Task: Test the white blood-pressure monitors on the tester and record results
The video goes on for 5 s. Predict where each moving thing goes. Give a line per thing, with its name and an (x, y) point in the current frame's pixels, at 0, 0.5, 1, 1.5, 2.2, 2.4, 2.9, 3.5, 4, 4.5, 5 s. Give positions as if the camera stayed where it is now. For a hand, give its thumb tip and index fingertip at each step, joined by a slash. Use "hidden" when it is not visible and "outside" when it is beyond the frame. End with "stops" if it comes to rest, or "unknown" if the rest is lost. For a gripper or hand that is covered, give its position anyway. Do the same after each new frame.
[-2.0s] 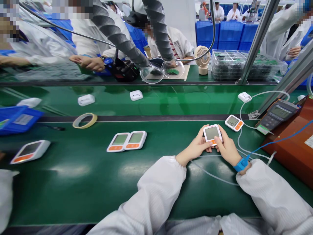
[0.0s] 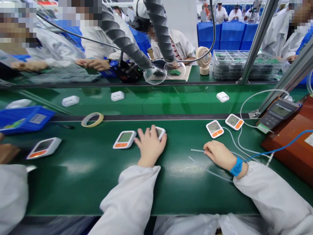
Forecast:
white and orange blood-pressure monitor: (157, 134) (200, 140) (201, 140) (203, 141) (204, 142) (204, 142) (205, 142) (205, 141) (205, 141) (210, 138) (210, 138)
clear air tube: (200, 151) (240, 155) (241, 155) (241, 155) (240, 155) (241, 155) (241, 155) (241, 154) hidden hidden hidden
left hand: (165, 134)/(155, 126) (201, 137)/(202, 128) (200, 136)/(204, 130) (204, 138)/(208, 131) (204, 138)/(208, 132) (205, 138)/(209, 132) (205, 138)/(210, 132) (207, 143)/(210, 132) (208, 141)/(203, 128) (212, 146)/(208, 126) (212, 146)/(209, 127)
right hand: (205, 151)/(204, 150) (215, 142)/(205, 135) (212, 141)/(207, 139) (211, 142)/(209, 142) (211, 143)/(209, 144) (211, 143)/(210, 145) (210, 143)/(209, 147) (210, 145)/(209, 149) (208, 148)/(208, 134) (214, 142)/(215, 128) (213, 142)/(214, 129)

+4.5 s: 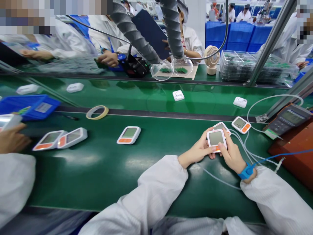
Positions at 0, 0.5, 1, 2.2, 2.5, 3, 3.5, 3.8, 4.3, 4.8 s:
white and orange blood-pressure monitor: (217, 140) (216, 140) (216, 140) (216, 140) (216, 141) (217, 141) (240, 141) (237, 138) (239, 141) (239, 141)
white and orange blood-pressure monitor: (129, 135) (129, 135) (129, 135) (129, 135) (129, 135) (129, 135) (129, 135) (129, 135) (129, 135) (160, 128)
clear air tube: (218, 180) (218, 180) (218, 180) (218, 180) (218, 180) (218, 180) (218, 180) (218, 180) (217, 187) (222, 186)
left hand: (218, 149)/(214, 128) (218, 149)/(215, 129) (219, 149)/(215, 130) (218, 149)/(215, 130) (218, 149)/(215, 130) (219, 150)/(216, 129) (219, 146)/(220, 139) (213, 138)/(214, 138) (179, 122)/(181, 120) (166, 129)/(159, 120)
right hand: (220, 144)/(221, 130) (219, 145)/(220, 130) (219, 144)/(220, 132) (219, 144)/(220, 131) (219, 144)/(220, 131) (219, 144)/(221, 130) (242, 138)/(246, 131) (234, 139)/(236, 136) (205, 166)/(201, 165) (209, 155)/(208, 156)

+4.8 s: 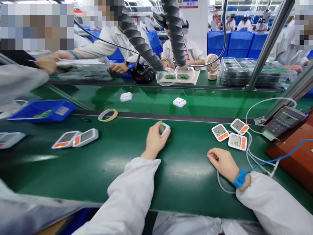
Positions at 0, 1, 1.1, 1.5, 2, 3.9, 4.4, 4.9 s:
white and orange blood-pressure monitor: (163, 129) (210, 145) (211, 145) (211, 145) (211, 145) (213, 144) (214, 144) (217, 146)
clear air tube: (220, 183) (223, 177) (223, 178) (222, 177) (223, 177) (236, 179) stops
left hand: (168, 131)/(162, 122) (209, 141)/(215, 136) (210, 141)/(216, 136) (208, 141)/(215, 135) (209, 142)/(215, 136) (205, 131)/(206, 132) (209, 134)/(210, 132) (219, 159)/(219, 131)
right hand: (209, 155)/(208, 156) (216, 148)/(214, 150) (216, 149)/(215, 150) (215, 150)/(213, 150) (217, 149)/(215, 152) unknown

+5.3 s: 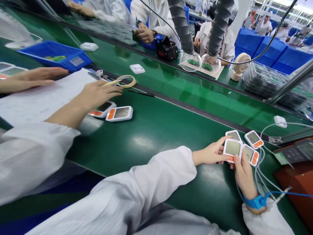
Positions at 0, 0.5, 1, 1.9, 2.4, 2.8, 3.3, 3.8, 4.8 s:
white and orange blood-pressure monitor: (232, 150) (232, 151) (232, 151) (235, 153) (235, 152) (233, 151) (233, 152) (233, 151) (222, 155)
left hand: (233, 161)/(232, 138) (232, 161)/(233, 141) (232, 162)/(233, 141) (232, 169)/(236, 141) (232, 170)/(236, 142) (232, 162)/(234, 141) (231, 162)/(234, 141) (232, 163)/(234, 140) (223, 142)/(225, 142)
right hand: (237, 155)/(236, 146) (234, 157)/(238, 146) (234, 156)/(238, 146) (233, 158)/(235, 150) (234, 158)/(234, 153) (234, 156)/(237, 146) (234, 157)/(237, 146) (234, 156)/(237, 146) (229, 161)/(227, 156)

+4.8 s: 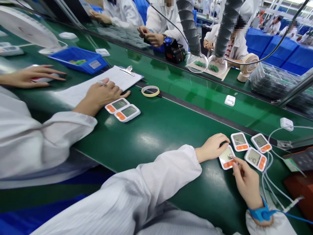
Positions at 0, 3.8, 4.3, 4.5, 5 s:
left hand: (228, 144)/(230, 144) (219, 135)/(221, 131) (222, 135)/(221, 134) (230, 152)/(225, 145) (234, 161)/(233, 144)

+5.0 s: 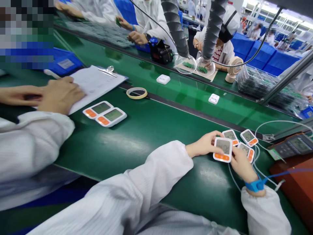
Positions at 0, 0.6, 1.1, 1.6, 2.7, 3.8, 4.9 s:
white and orange blood-pressure monitor: (231, 136) (231, 136) (231, 136) (231, 136) (231, 136) (221, 135) (193, 113)
white and orange blood-pressure monitor: (246, 153) (246, 153) (244, 151) (234, 172) (210, 126) (203, 124) (203, 124)
white and orange blood-pressure monitor: (223, 149) (222, 146) (212, 128) (214, 132) stops
clear air tube: (235, 182) (228, 181) (222, 182) stops
clear air tube: hidden hidden hidden hidden (216, 159) (229, 160) (229, 160)
clear air tube: hidden hidden hidden (242, 146) (242, 146) (241, 159) (235, 159)
left hand: (225, 155)/(224, 141) (221, 156)/(228, 139) (215, 135)/(212, 121) (226, 148)/(222, 147) (212, 136)/(216, 125) (223, 143)/(224, 134) (193, 116)/(194, 111)
right hand: (228, 152)/(224, 154) (228, 151)/(226, 155) (242, 149)/(247, 141) (229, 166)/(233, 163) (224, 153)/(225, 151) (228, 136)/(222, 139) (242, 136)/(253, 129)

